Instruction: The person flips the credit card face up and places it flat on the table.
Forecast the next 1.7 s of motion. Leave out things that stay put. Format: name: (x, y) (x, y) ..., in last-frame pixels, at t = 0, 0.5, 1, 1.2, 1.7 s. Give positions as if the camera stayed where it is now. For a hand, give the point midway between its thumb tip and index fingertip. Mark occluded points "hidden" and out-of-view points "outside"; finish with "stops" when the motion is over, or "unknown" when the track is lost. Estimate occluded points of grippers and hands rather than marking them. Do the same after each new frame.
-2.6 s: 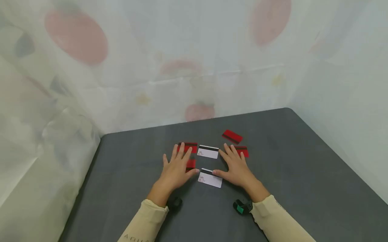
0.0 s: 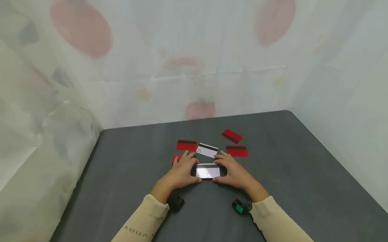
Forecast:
white credit card: (208, 171) (214, 170) (210, 165) (210, 166) (211, 163)
left hand: (196, 172) (206, 170) (205, 169) (205, 170) (201, 167)
right hand: (209, 171) (204, 169) (205, 166) (204, 167) (209, 160)

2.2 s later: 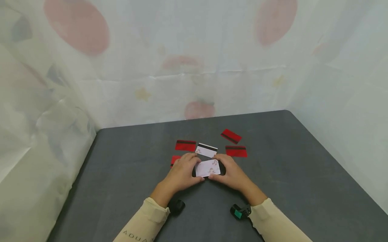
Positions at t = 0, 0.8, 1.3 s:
left hand: (198, 171) (196, 175) (178, 163)

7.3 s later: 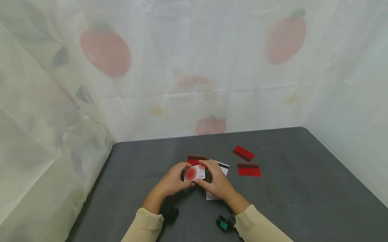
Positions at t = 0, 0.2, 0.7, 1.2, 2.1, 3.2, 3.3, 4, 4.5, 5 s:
red-backed credit card: (195, 173) (193, 174) (191, 180) stops
white credit card: (221, 167) (221, 167) (221, 167) (221, 167) (221, 167) (221, 167) (221, 167) (213, 169) (210, 171) (207, 172)
right hand: (193, 172) (192, 174) (193, 179) (194, 177) (196, 177) (197, 176) (197, 176) (211, 170) (207, 173) (204, 168)

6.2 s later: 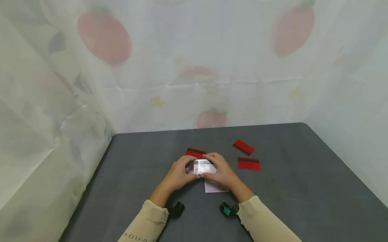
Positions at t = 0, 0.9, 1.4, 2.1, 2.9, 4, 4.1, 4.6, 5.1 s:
white credit card: (205, 167) (206, 169) (205, 162) (203, 162) (204, 164) (203, 167) (204, 168) (210, 164) (214, 165)
right hand: (197, 166) (197, 169) (197, 163) (199, 159) (199, 160) (198, 167) (198, 168) (206, 164) (210, 163)

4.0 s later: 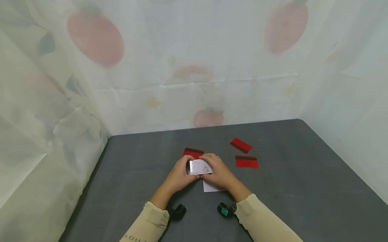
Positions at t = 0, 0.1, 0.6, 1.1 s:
white credit card: (201, 167) (201, 167) (207, 163) (212, 164)
right hand: (195, 167) (195, 168) (204, 164) (208, 163)

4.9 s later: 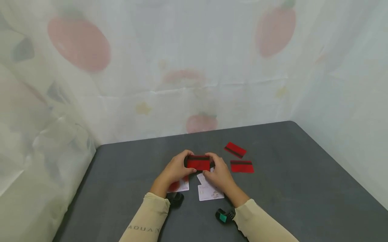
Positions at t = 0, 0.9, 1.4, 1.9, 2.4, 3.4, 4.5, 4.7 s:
left hand: (191, 163) (192, 163) (191, 162) (192, 162) (191, 162) (200, 163) stops

